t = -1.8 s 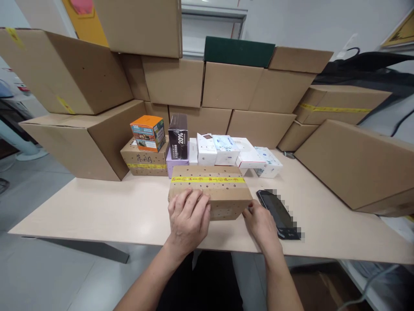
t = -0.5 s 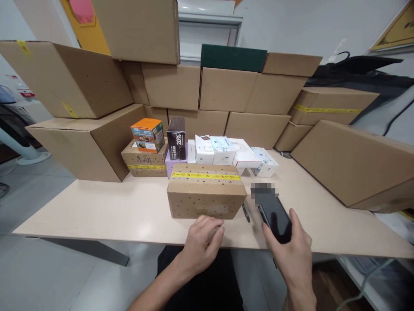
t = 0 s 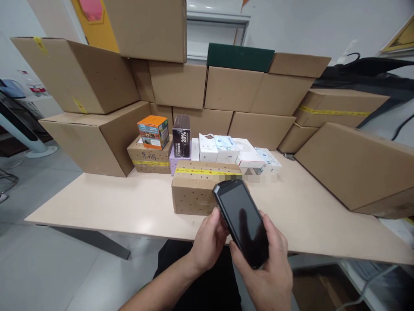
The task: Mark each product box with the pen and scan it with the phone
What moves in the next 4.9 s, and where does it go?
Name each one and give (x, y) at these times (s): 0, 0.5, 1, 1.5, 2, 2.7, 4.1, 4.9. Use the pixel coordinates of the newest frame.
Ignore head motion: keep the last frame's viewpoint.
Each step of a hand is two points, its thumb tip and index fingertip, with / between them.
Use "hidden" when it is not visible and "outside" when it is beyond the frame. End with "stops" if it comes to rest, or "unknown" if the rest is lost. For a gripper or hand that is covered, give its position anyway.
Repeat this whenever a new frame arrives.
dotted cardboard box with yellow tape: (204, 187) (204, 187) (204, 187) (204, 187) (204, 187) (209, 188) (325, 178) (321, 177)
black phone: (242, 222) (230, 211) (226, 203) (227, 201) (283, 220) (275, 219) (282, 225) (282, 225)
left hand: (218, 206)/(237, 201) (212, 197)/(231, 192) (208, 191)/(225, 183) (206, 189)/(225, 186) (167, 209)/(159, 194) (181, 197)/(177, 180) (216, 215)/(216, 200) (214, 214)/(216, 204)
right hand: (236, 238)/(265, 214) (222, 228)/(251, 203) (219, 219)/(245, 193) (222, 218)/(249, 193) (273, 227)/(300, 215) (257, 218)/(271, 204) (312, 188)/(368, 190) (274, 166)/(286, 163)

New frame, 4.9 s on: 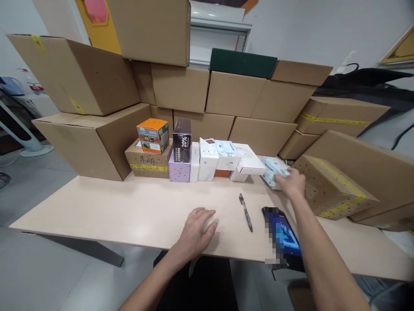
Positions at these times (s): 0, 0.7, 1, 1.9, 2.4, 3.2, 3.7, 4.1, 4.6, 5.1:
black pen: (246, 213) (246, 213) (246, 213) (246, 213) (246, 213) (246, 213) (246, 213) (239, 198) (241, 199) (244, 175)
blue and white floral tissue pack: (276, 172) (209, 206) (210, 206) (206, 204) (205, 196) (205, 201) (199, 203) (203, 202) (207, 201) (207, 201)
left hand: (214, 224)/(216, 213) (182, 202)/(186, 195) (186, 203)/(189, 192) (185, 206)/(186, 196) (187, 210)/(184, 198) (197, 222)/(193, 201) (199, 224)/(169, 194) unknown
right hand: (277, 174)/(288, 170) (227, 217)/(225, 196) (235, 203)/(228, 198) (227, 209)/(223, 202) (226, 212)/(225, 204) (223, 216)/(224, 195) (224, 221)/(213, 206) (240, 205)/(237, 197) (245, 200)/(243, 202) (251, 180)/(241, 177)

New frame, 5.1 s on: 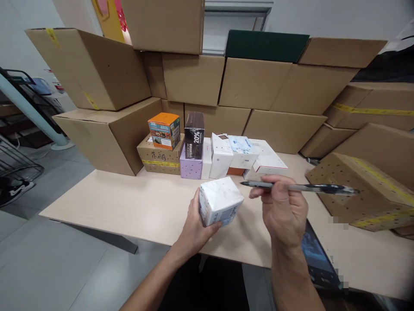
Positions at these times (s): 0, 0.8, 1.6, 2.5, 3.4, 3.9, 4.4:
black phone: (317, 253) (317, 253) (317, 253) (317, 253) (301, 250) (275, 248) (245, 246)
black pen: (298, 187) (249, 184) (248, 185) (258, 195) (260, 202) stops
left hand: (220, 222)/(200, 188) (220, 221)/(203, 188) (220, 220)/(203, 189) (216, 218)/(197, 188) (207, 246)/(209, 234) (235, 239)/(247, 220) (221, 218)/(249, 218)
right hand: (277, 182)/(264, 178) (226, 184)/(224, 190) (223, 185)/(222, 193) (259, 202)/(266, 206) (297, 260)/(321, 248) (277, 274)/(302, 244) (242, 264)/(275, 237)

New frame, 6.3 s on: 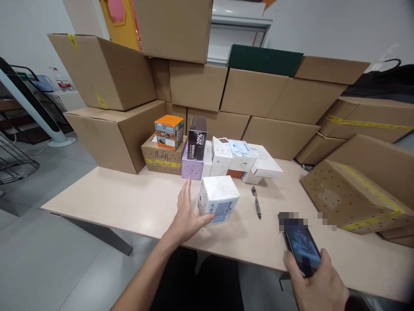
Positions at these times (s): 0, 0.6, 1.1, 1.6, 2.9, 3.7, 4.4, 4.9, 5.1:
black phone: (301, 247) (292, 228) stops
blue and white floral tissue pack: (219, 199) (225, 206) (327, 207) (318, 191) (314, 190) stops
flat white power bank box: (265, 162) (265, 162) (265, 162) (265, 162) (294, 131) (210, 192) (212, 195) (210, 191) (209, 187)
left hand: (212, 213)/(188, 178) (226, 216)/(215, 191) (233, 231)/(222, 201) (228, 228)/(227, 206) (220, 220)/(218, 204) (190, 201)/(182, 188) (196, 206)/(191, 189) (188, 210)/(184, 188) (185, 206)/(179, 188)
right hand: (290, 250)/(321, 246) (269, 250)/(290, 231) (321, 220)/(354, 217) (299, 182)/(301, 188) (303, 163)/(305, 161) (234, 189)/(230, 183) (236, 190)/(232, 192) (240, 194)/(233, 183) (239, 195)/(234, 178)

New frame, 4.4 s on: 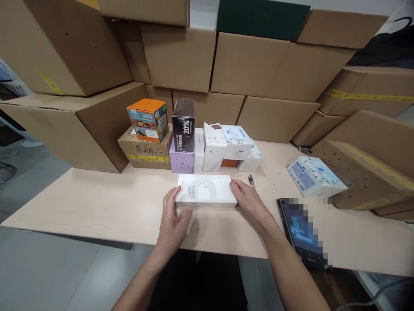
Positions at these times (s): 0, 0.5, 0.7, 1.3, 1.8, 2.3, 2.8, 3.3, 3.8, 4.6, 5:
black pen: (251, 181) (251, 181) (251, 181) (251, 181) (251, 181) (253, 186) (266, 180) (238, 181) (229, 182) (258, 174) (237, 183)
flat white power bank box: (206, 190) (203, 186) (202, 183) (205, 191) (208, 194) (203, 196) stops
left hand: (188, 206)/(181, 187) (180, 211)/(173, 187) (175, 207)/(167, 187) (183, 206)/(172, 187) (193, 206)/(180, 185) (199, 213)/(203, 201) (221, 217)/(224, 202) (220, 216)/(222, 201) (221, 217)/(222, 202) (221, 219)/(225, 206) (222, 223)/(227, 212)
right hand: (231, 183)/(227, 184) (236, 187)/(227, 175) (235, 189)/(229, 171) (231, 183)/(231, 192) (243, 178)/(244, 189) (251, 191)/(256, 195) (257, 174)/(252, 174) (223, 178)/(223, 182) (217, 181)/(217, 186) (245, 175)/(244, 177) (236, 187)/(239, 188)

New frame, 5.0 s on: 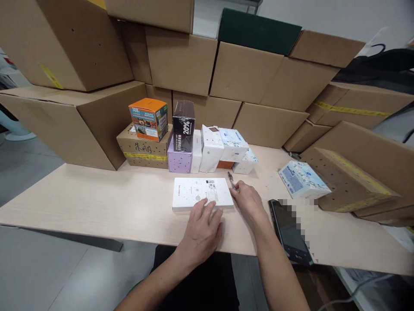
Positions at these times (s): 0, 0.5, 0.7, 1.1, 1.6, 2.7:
black phone: (290, 232) (286, 228) (284, 225) (256, 217) (223, 212) (222, 212)
left hand: (217, 221)/(222, 211) (221, 229)/(225, 223) (223, 233)/(224, 232) (226, 226)/(229, 219) (210, 202)/(226, 201) (208, 201)/(222, 199)
right hand: (230, 187)/(234, 189) (273, 230)/(303, 227) (273, 229)/(300, 227) (248, 225)/(275, 212) (220, 224)/(243, 205) (219, 225)/(241, 205)

